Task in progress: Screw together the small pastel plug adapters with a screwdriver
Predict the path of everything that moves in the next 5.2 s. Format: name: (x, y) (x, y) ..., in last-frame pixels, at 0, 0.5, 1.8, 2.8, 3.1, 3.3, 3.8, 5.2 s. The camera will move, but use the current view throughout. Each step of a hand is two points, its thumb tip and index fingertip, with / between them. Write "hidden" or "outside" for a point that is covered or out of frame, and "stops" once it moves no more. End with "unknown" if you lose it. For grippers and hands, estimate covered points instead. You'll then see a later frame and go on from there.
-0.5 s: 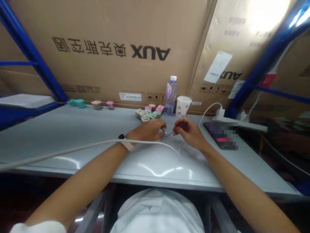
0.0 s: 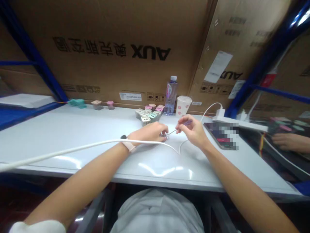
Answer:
small silver metal insert: (166, 135) (167, 136) (167, 137) (166, 138) (166, 138) (166, 138) (166, 138) (170, 140)
right hand: (177, 125)/(180, 123) (174, 127)/(177, 126) (174, 127)/(176, 126) (173, 127)/(177, 127) (174, 126)/(177, 127) (173, 127)/(176, 127) (173, 127)/(176, 128) (171, 127)/(176, 127)

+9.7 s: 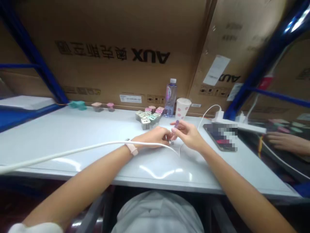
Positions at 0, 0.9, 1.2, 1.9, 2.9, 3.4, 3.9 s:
small purple-handled screwdriver: (175, 129) (181, 125) (180, 125) (178, 136) hidden hidden hidden
small silver metal insert: (171, 142) (171, 141) (170, 140) (170, 140) (173, 137) (167, 137) (167, 137)
pink square adapter faceplate: hidden hidden hidden (157, 138) (162, 137) stops
left hand: (169, 144)/(169, 144) (169, 144)/(170, 141) (170, 140)/(169, 136) (154, 147)/(162, 139) (164, 141)/(165, 135) (166, 142)/(168, 138) (164, 141)/(167, 139)
right hand: (171, 129)/(170, 127) (178, 122)/(179, 125) (177, 125)/(178, 127) (179, 141)/(173, 136) (172, 142)/(171, 139) (167, 140)/(165, 137) (167, 139)/(165, 138)

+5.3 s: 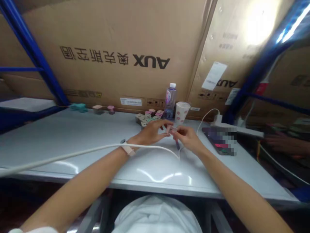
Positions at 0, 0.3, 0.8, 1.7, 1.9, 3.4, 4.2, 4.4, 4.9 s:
pink square adapter faceplate: (169, 130) (168, 130) (170, 133) (176, 127) (176, 127) (168, 133) (167, 136) stops
translucent gray adapter housing: hidden hidden hidden (164, 135) (164, 134) (167, 140) stops
left hand: (170, 134)/(173, 125) (169, 134)/(173, 124) (169, 136)/(175, 124) (161, 137)/(170, 125) (161, 139)/(171, 126) (167, 147)/(172, 127) stops
right hand: (170, 131)/(175, 138) (169, 132)/(172, 132) (168, 136)/(169, 132) (174, 130)/(177, 127) (175, 129)/(178, 126) (170, 135)/(170, 133) (169, 138)/(168, 135) stops

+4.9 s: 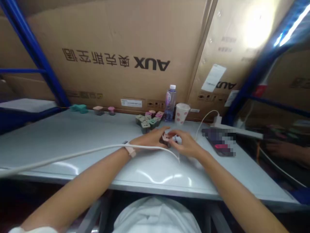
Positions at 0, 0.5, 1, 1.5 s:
pink square adapter faceplate: (166, 137) (166, 142) (168, 164) (166, 143)
translucent gray adapter housing: (165, 142) (166, 147) (167, 172) (165, 150)
left hand: (168, 147)/(173, 129) (161, 129)/(165, 120) (151, 117)/(153, 114) (149, 117)/(150, 113)
right hand: (168, 140)/(167, 138) (168, 149)/(164, 139) (175, 173)/(164, 162) (168, 150)/(163, 141)

